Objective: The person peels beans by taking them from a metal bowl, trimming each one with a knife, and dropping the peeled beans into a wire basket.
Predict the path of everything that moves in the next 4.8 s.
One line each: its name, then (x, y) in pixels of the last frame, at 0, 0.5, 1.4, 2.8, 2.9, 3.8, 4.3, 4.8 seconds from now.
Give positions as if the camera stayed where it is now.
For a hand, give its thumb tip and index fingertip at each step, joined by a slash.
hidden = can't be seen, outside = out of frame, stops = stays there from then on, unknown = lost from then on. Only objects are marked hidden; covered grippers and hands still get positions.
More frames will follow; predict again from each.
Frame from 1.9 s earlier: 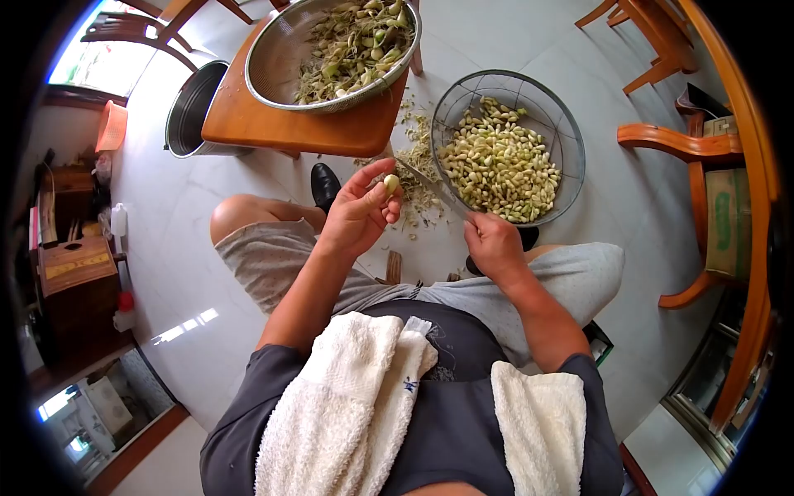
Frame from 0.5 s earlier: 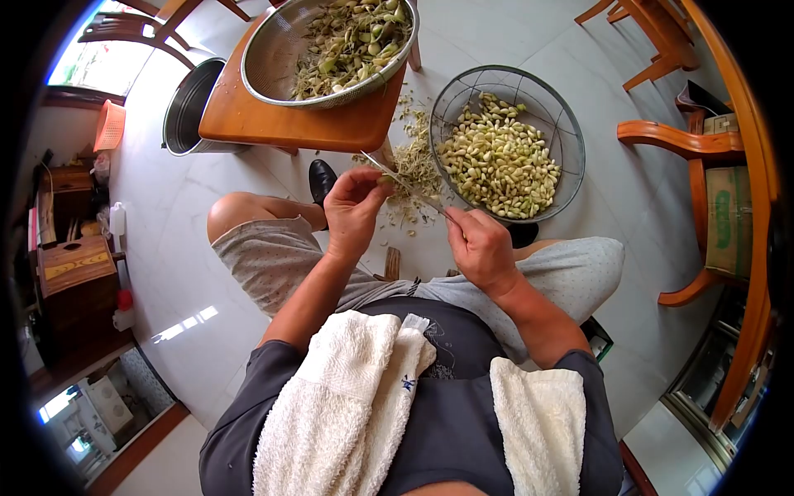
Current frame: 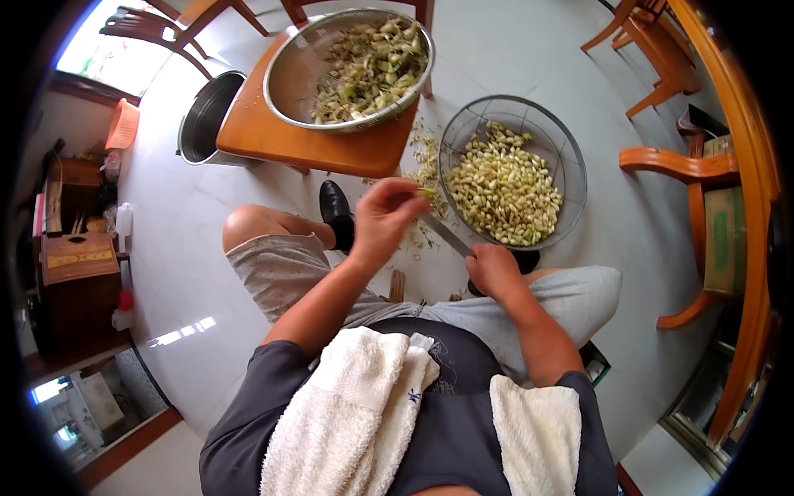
large kitchen knife: (447, 234) (444, 246) (455, 205) (450, 227) (445, 221) (421, 222) (423, 226) (446, 219)
small pale green bulb: hidden hidden (319, 132) (379, 216) (375, 208) (394, 211) (397, 212) (390, 213)
left hand: (422, 199)/(420, 187) (378, 82)/(374, 78) (302, 123)/(330, 116) (369, 217)/(383, 211) (367, 213)/(380, 205) (390, 215)/(391, 208) (390, 218)/(388, 209) (384, 212)/(390, 203)
right hand: (472, 259)/(475, 262) (467, 263)/(471, 265) (476, 238)/(475, 231) (474, 250)/(479, 251) (468, 248)/(474, 252) (456, 253)/(453, 240) (457, 259)/(453, 242) (463, 250)/(470, 255)

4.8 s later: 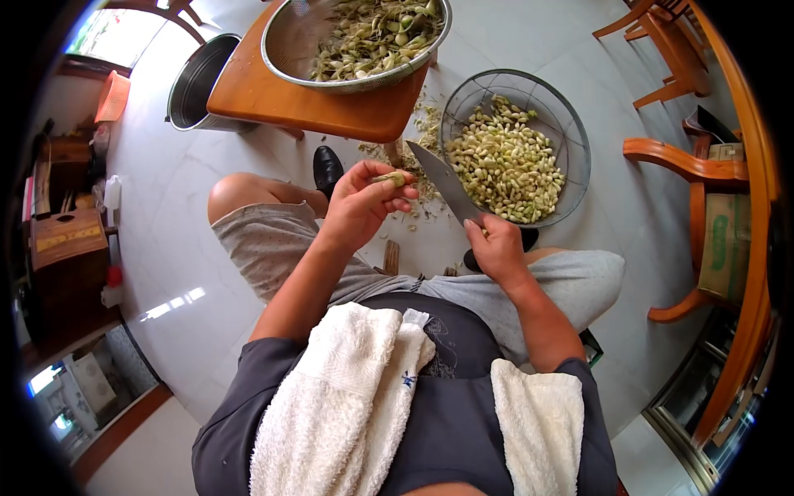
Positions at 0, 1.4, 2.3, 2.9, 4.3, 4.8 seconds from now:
large kitchen knife: (452, 190) (447, 176) (414, 215) (418, 205) (418, 203) (412, 216)
small pale green bulb: (395, 180) (406, 190) (404, 193) hidden hidden (410, 192)
left hand: (388, 178)/(395, 169) (397, 190)/(406, 185) (402, 196)/(406, 188) (398, 202)/(404, 195) (408, 198)/(416, 196) (407, 205)/(411, 189)
right hand: (469, 224)/(475, 229) (476, 218)/(474, 200) (459, 235)/(453, 211) (461, 230)/(455, 207) (464, 228)/(456, 210) (458, 235)/(450, 211)

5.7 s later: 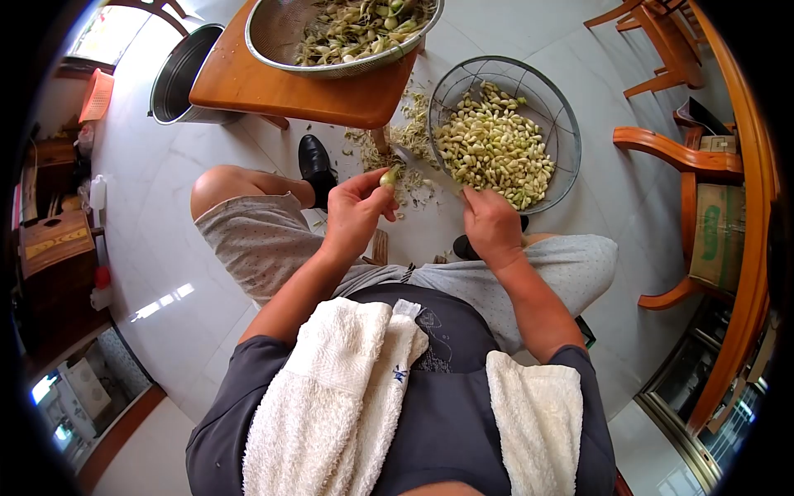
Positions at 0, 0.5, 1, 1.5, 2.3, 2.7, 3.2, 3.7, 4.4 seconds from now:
large kitchen knife: (440, 177) (430, 219) (423, 221) (420, 214) (428, 210) (431, 180) (413, 169) (400, 183) (419, 173)
small pale green bulb: (388, 179) (467, 137) hidden hidden hidden hidden hidden hidden hidden
small pale green bulb: hidden hidden hidden hidden hidden (260, 23) (344, 157) (368, 176) (367, 173)
left hand: (389, 184)/(394, 173) (477, 157)/(472, 128) (331, 3)/(331, 4) outside (311, 11)/(307, 9) (245, 20)/(258, 17) (340, 155)/(340, 153) (370, 173)/(368, 172) (363, 182)/(365, 159)
right hand: (469, 204)/(466, 192) (450, 229)/(450, 229) (446, 236)/(448, 232) (444, 231)/(445, 225) (453, 227)/(451, 224) (455, 208)/(457, 207) (451, 208)/(447, 194) (440, 213)/(436, 201) (445, 210)/(444, 201)

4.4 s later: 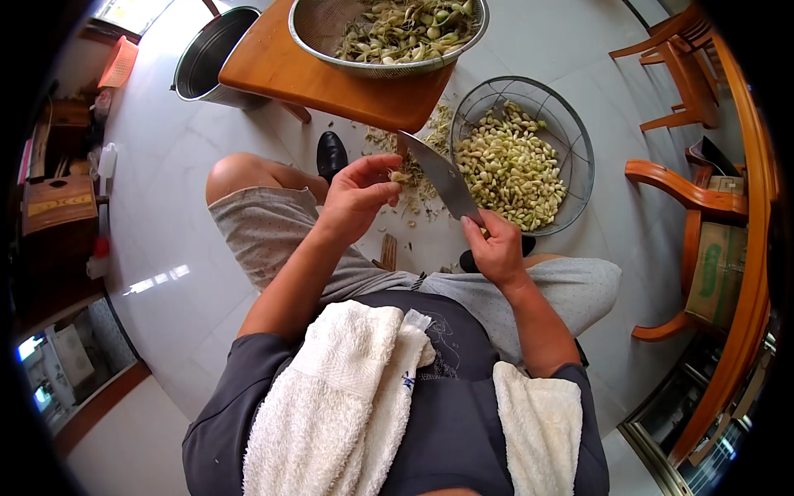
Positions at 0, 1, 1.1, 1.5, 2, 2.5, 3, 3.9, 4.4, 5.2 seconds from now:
large kitchen knife: (447, 184) (442, 187) (442, 187) (422, 199) (423, 201) (419, 205) (459, 194) (450, 236) (436, 226) (435, 225)
left hand: (393, 185)/(397, 163) (394, 179)/(390, 163) (393, 179)/(390, 167) (393, 184)/(393, 173) (394, 187)/(392, 174) (386, 184)/(387, 171) (383, 185)/(389, 174) (553, 175)/(550, 155) outside (382, 13)/(373, 8)
right hand: (468, 223)/(467, 214) (462, 226)/(461, 214) (462, 225)/(462, 213) (461, 229)/(457, 212) (463, 230)/(459, 211) (462, 234)/(456, 213) (478, 225)/(480, 232) (462, 247)/(465, 246) stops

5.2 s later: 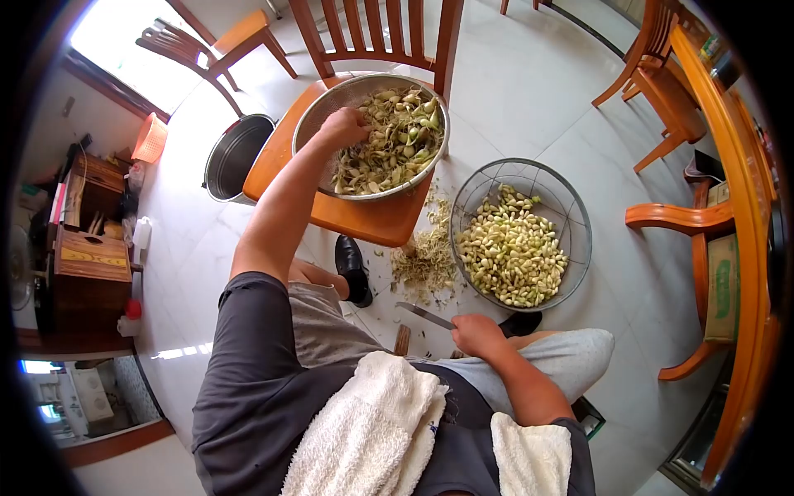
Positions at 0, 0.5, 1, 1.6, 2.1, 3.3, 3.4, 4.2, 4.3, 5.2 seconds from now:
large kitchen knife: (432, 317) (443, 295) (430, 283) (423, 294) (450, 289) (441, 285) (440, 284) (420, 298) (420, 300) (439, 310)
small pale green bulb: hidden (326, 171) (392, 276) (394, 283) (395, 280) (395, 280) (395, 280) hidden hidden (421, 275)
left hand: (369, 132)/(361, 127) (314, 185)/(328, 169) (394, 283)/(391, 271) (399, 289)/(399, 281) (397, 290)/(397, 273) (393, 287)/(405, 264) (395, 288)/(403, 267) (400, 294)/(397, 286) (399, 296)/(395, 288) (421, 289)/(418, 272)
right hand: (454, 332)/(457, 331) (464, 315)/(468, 317) (457, 312)/(455, 303) (453, 317)/(449, 305) (467, 313)/(472, 318) (458, 313)/(459, 312) (458, 313)/(459, 309) (458, 317)/(450, 303) (458, 318)/(450, 303) (458, 324)/(461, 326)

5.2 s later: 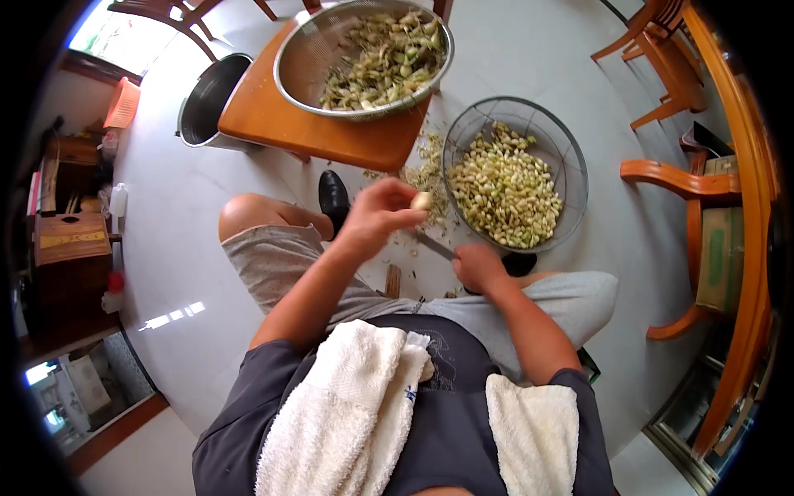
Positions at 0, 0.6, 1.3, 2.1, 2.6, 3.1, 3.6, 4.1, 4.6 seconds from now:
large kitchen knife: (435, 246) (429, 259) (430, 247) (421, 227) (422, 226) (446, 230) (446, 213) (424, 220) (447, 235)
small pale green bulb: hidden hidden (332, 44) hidden hidden (399, 220) (387, 204) (398, 210) (391, 205)
left hand: (422, 216)/(418, 197) (345, 45)/(351, 44) (323, 47)/(321, 45) (396, 212)/(395, 204) (398, 213)/(398, 209) (391, 224)/(394, 217) (383, 204)/(382, 198) (400, 212)/(392, 207) (392, 208)/(388, 201)
right hand: (458, 260)/(460, 263) (455, 271)/(455, 272) (455, 262)/(457, 263) (461, 252)/(456, 233) (463, 252)/(457, 232) (469, 251)/(467, 245) (468, 246)/(468, 241) (458, 249)/(456, 239) (469, 257)/(471, 259)

